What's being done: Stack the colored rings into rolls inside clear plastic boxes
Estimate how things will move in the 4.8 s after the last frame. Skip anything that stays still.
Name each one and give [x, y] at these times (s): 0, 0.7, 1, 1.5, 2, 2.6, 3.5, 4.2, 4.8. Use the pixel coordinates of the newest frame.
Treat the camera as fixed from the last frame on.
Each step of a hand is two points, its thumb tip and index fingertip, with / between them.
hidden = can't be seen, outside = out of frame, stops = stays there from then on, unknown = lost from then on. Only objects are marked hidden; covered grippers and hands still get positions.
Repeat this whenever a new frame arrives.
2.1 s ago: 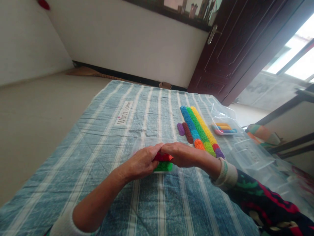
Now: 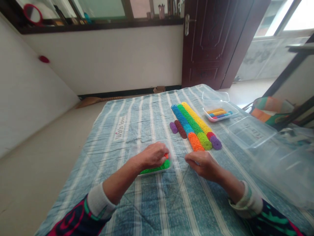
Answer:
left hand: [164, 158]/[163, 162] [163, 157]/[165, 157] [164, 157]/[164, 160] [164, 159]/[164, 162] [166, 159]/[165, 163] [164, 159]/[166, 161] [157, 159]/[165, 152] [159, 160]/[164, 157] [163, 160]/[168, 154]
right hand: [188, 160]/[187, 164] [188, 160]/[188, 164] [188, 159]/[188, 164] [180, 159]/[177, 164] [169, 167]/[164, 158] [165, 175]/[164, 161] [167, 173]/[162, 153] [168, 173]/[164, 154] [162, 164]/[160, 158]

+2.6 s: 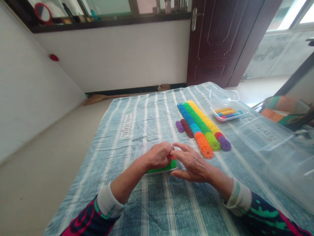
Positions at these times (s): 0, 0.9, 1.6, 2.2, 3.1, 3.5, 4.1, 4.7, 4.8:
left hand: [170, 158]/[172, 160] [164, 158]/[171, 151] [165, 158]/[170, 156] [169, 159]/[174, 153] [165, 160]/[172, 155] [163, 158]/[171, 154] [162, 158]/[169, 151] [136, 142]/[138, 137] [135, 142]/[137, 138]
right hand: [172, 174]/[170, 159] [174, 172]/[169, 152] [175, 172]/[171, 153] [168, 163]/[167, 157] [173, 157]/[168, 158] [172, 157]/[166, 156] [171, 157]/[166, 157] [171, 157]/[168, 157] [171, 160]/[168, 160]

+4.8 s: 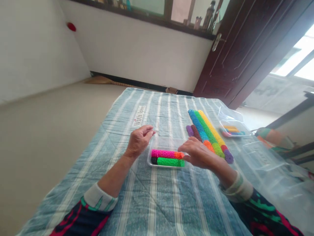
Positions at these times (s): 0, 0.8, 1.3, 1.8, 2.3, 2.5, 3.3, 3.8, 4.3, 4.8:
left hand: [153, 132]/[154, 129] [154, 137]/[153, 134] [153, 137]/[153, 134] [154, 136]/[152, 133] [154, 136]/[151, 133] [154, 136]/[152, 133] [154, 136]/[153, 134] [155, 137]/[154, 135] [154, 136]/[152, 133] [179, 122]/[177, 121]
right hand: [182, 157]/[180, 156] [177, 155]/[176, 155] [194, 143]/[191, 145] [202, 149]/[199, 149] [203, 150]/[200, 150] [201, 150]/[198, 151] [199, 130]/[192, 122] [199, 140]/[193, 135] [200, 146]/[198, 147] [200, 143]/[197, 144]

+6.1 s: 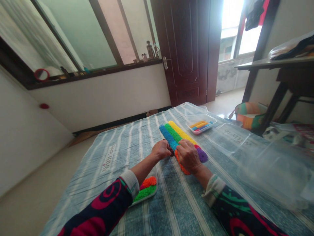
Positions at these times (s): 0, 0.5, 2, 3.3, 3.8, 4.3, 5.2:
bunch of brown rings: [171, 151] [171, 152] [132, 182] hidden hidden hidden [128, 189]
left hand: [170, 154]/[169, 151] [172, 152]/[169, 152] [131, 183]/[133, 181] [130, 182]/[129, 184] [130, 183]/[130, 184] [130, 183]/[128, 188] [123, 193]/[127, 175]
right hand: [178, 148]/[177, 152] [178, 150]/[178, 154] [178, 154]/[179, 159] [174, 157]/[176, 164] [136, 186]/[131, 185] [134, 188]/[129, 190] [132, 189]/[131, 192]

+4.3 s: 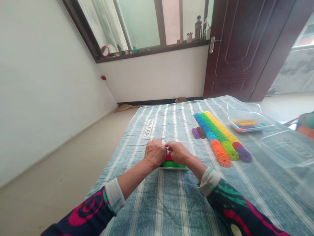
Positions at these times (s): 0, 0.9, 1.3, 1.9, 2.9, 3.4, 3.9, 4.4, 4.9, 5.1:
bunch of brown rings: [202, 134] [202, 134] [202, 134] [202, 134] [201, 132] [200, 133] [200, 133] [189, 136] [172, 148] [165, 153]
left hand: [166, 149]/[163, 152] [161, 153]/[164, 141] [162, 152]/[163, 142] [163, 135]/[162, 135] [162, 137]/[162, 135] stops
right hand: [169, 153]/[165, 153] [167, 153]/[166, 155] [166, 155]/[167, 155] [201, 128]/[196, 128] [204, 134]/[202, 132] [203, 133]/[203, 134] [203, 134]/[202, 134] [189, 136]/[189, 135] [166, 153]/[170, 155] [167, 156]/[172, 157]

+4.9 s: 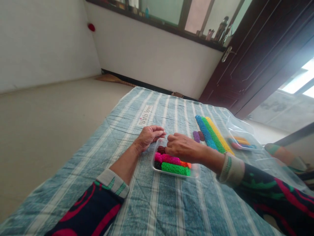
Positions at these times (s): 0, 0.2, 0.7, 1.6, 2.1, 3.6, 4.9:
bunch of brown rings: [174, 148] [165, 151] [171, 152] stops
small bunch of brown rings: [201, 136] [201, 136] [201, 136] [201, 136] [200, 134] [202, 134] [178, 151]
right hand: [167, 153]/[171, 156] [167, 156]/[172, 158] [172, 147]/[176, 152] [177, 151]/[174, 153] [202, 135]/[199, 131] [203, 134]/[205, 134] [176, 148]/[178, 148]

